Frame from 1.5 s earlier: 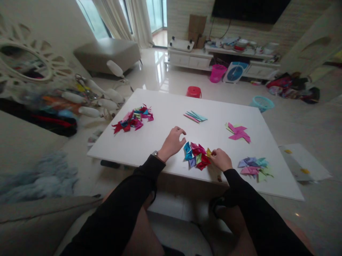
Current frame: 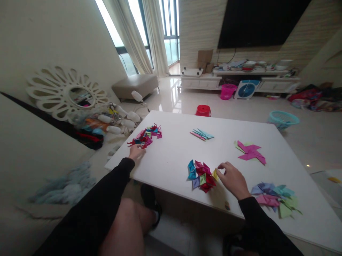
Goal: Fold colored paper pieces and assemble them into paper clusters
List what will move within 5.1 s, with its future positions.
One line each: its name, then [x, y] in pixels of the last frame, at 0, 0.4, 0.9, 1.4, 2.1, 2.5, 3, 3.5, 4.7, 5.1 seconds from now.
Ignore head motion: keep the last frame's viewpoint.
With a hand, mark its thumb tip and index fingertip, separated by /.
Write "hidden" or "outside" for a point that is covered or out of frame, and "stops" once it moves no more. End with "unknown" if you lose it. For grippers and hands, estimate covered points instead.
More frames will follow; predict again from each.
red folded paper piece: hidden [200, 164] [209, 165] [209, 167] [209, 166] [211, 164] [211, 166] [219, 163] [218, 183] [219, 183]
right hand: [218, 170]/[218, 171] [214, 169]/[213, 172] [212, 170]/[212, 170] [210, 171]/[210, 172] [212, 169]/[211, 169] [213, 166]/[214, 166] [212, 169]/[212, 166] [222, 165]/[220, 166] [220, 186]/[217, 187] [223, 184]/[219, 183]

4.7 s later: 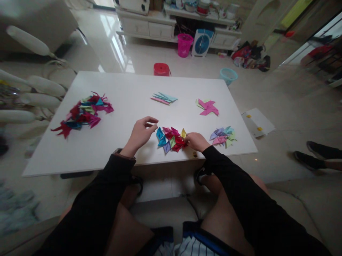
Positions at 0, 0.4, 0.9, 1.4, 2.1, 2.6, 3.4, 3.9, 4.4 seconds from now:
red folded paper piece: hidden hidden hidden hidden hidden hidden [146, 117] [174, 128] [173, 132]
left hand: [157, 126]/[158, 124] [157, 126]/[158, 123] [156, 127]/[158, 124] [157, 128]/[158, 126] [137, 124]/[138, 122] [100, 122]/[96, 120] [146, 117]/[145, 117] [170, 135]/[171, 135] [169, 136]/[173, 134]
right hand: [188, 143]/[186, 144] [190, 141]/[186, 141] [189, 143]/[188, 144] [188, 142]/[185, 142] [186, 142]/[184, 142] [186, 140]/[184, 140] [184, 136]/[184, 137] [196, 120]/[195, 108] [174, 134]/[171, 131]

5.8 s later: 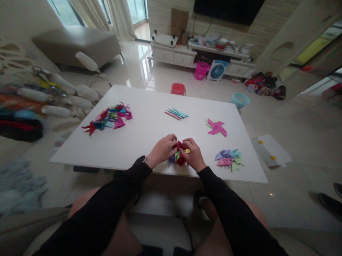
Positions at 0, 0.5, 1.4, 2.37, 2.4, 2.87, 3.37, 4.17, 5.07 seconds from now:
red folded paper piece: [180, 145] [180, 145] [153, 138] [163, 154] [163, 153] [163, 154] [163, 154] [163, 154] hidden
pink paper crane: [119, 124] [119, 124] [119, 124] [119, 124] [119, 124] [119, 124] [119, 123] [184, 144] [185, 145]
left hand: [177, 148]/[177, 148] [178, 149]/[178, 148] [152, 139]/[151, 139] [164, 151]/[161, 149] [164, 150]/[161, 149] [130, 131]/[128, 130] [120, 125]/[116, 126] [176, 143]/[177, 143] [184, 147]/[185, 146]
right hand: [180, 148]/[180, 147] [181, 149]/[179, 148] [186, 146]/[185, 141] [186, 149]/[184, 148] [186, 149]/[184, 148] [186, 149]/[184, 149] [187, 149]/[185, 150] [191, 146]/[189, 144] [185, 146]/[183, 145]

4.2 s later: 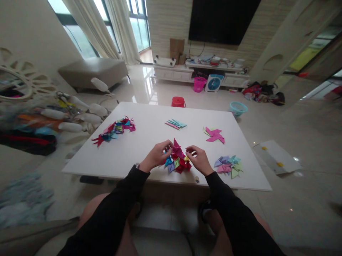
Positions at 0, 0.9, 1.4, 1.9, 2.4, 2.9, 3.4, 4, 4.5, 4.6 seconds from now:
left hand: [173, 149]/[174, 149] [181, 153]/[182, 152] [181, 153]/[182, 151] [180, 153]/[181, 152] [180, 153]/[181, 152] [181, 156]/[183, 146] [179, 153]/[180, 144] [177, 152]/[178, 142] stops
right hand: [187, 153]/[185, 151] [181, 153]/[180, 151] stops

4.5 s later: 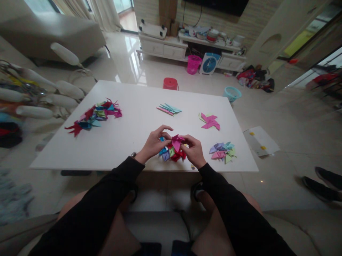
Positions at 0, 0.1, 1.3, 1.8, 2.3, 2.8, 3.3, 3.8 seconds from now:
pink paper crane: [177, 142] [177, 142] [178, 140] [176, 143] [179, 145] [225, 134] [221, 140] [224, 141]
left hand: [171, 142]/[173, 131] [171, 142]/[173, 131] [173, 144]/[173, 131] [171, 145]/[176, 135] [173, 147]/[178, 136] [170, 143]/[177, 135] [166, 141]/[172, 133] [163, 141]/[169, 134]
right hand: [178, 144]/[176, 138] [178, 143]/[176, 139] [178, 143]/[182, 134] [181, 142]/[181, 142] [181, 145]/[180, 144] [228, 133]/[227, 133] [223, 138]/[224, 138] [229, 135]/[232, 137]

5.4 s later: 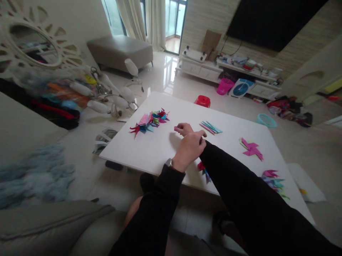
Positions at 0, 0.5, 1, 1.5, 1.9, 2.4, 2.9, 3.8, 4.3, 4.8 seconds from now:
magenta folded paper piece: [177, 129] [243, 160] [241, 163] [242, 161] [240, 162] [241, 160] [242, 160] [241, 162] [240, 161] [227, 160]
left hand: [204, 139]/[207, 137] [226, 155]/[227, 153] [245, 161]/[241, 156] [242, 162]/[239, 159] [240, 163]/[239, 161] [242, 162]/[238, 156] [244, 162]/[241, 158] [243, 162]/[240, 160] [237, 159]/[235, 156] [231, 155]/[231, 153]
right hand: [177, 129]/[177, 128] [246, 163]/[246, 164] [247, 168]/[247, 169] [248, 165]/[246, 163] [245, 164]/[244, 163] [247, 161]/[246, 163] [248, 163]/[247, 163] [248, 163]/[247, 164] [244, 162]/[244, 165] [231, 160]/[230, 162]

